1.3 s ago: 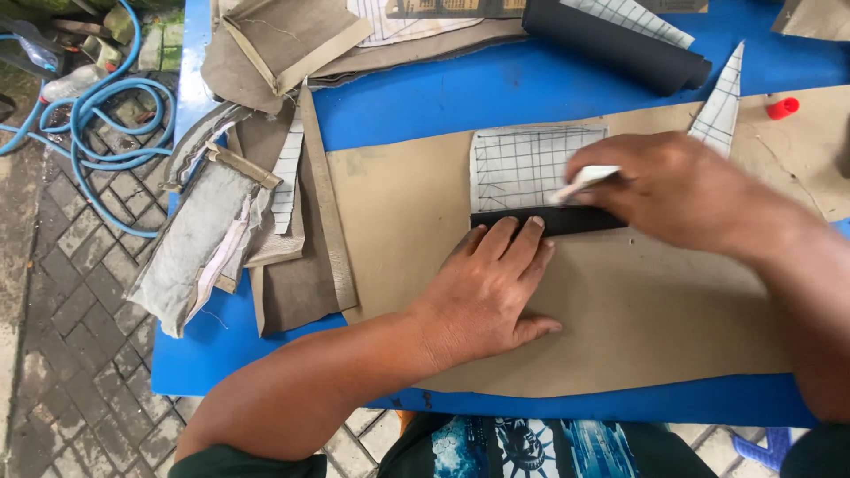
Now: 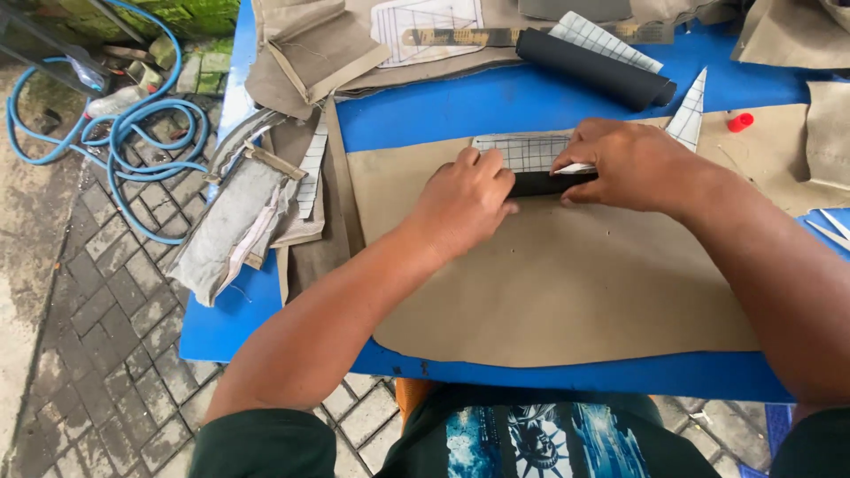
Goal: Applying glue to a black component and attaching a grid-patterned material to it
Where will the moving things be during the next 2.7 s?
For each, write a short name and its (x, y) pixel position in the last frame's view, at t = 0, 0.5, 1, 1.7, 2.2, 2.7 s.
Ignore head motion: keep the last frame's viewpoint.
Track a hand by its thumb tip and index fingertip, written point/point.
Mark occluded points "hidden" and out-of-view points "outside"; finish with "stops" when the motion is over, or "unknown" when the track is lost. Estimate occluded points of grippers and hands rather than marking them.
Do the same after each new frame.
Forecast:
white glue tube: (575, 169) (576, 216) (561, 194) (643, 139) (486, 167) (573, 176)
small black roll with grid-patterned sheet: (531, 170) (522, 216) (527, 197) (523, 198) (477, 208) (521, 200)
left hand: (511, 209)/(495, 191) (531, 283)/(528, 221) (530, 273)/(527, 202) (546, 314)/(532, 223) stops
right hand: (567, 199)/(557, 170) (564, 249)/(549, 217) (562, 247)/(545, 195) (615, 158)/(605, 135) (473, 198)/(467, 183) (589, 188)/(566, 182)

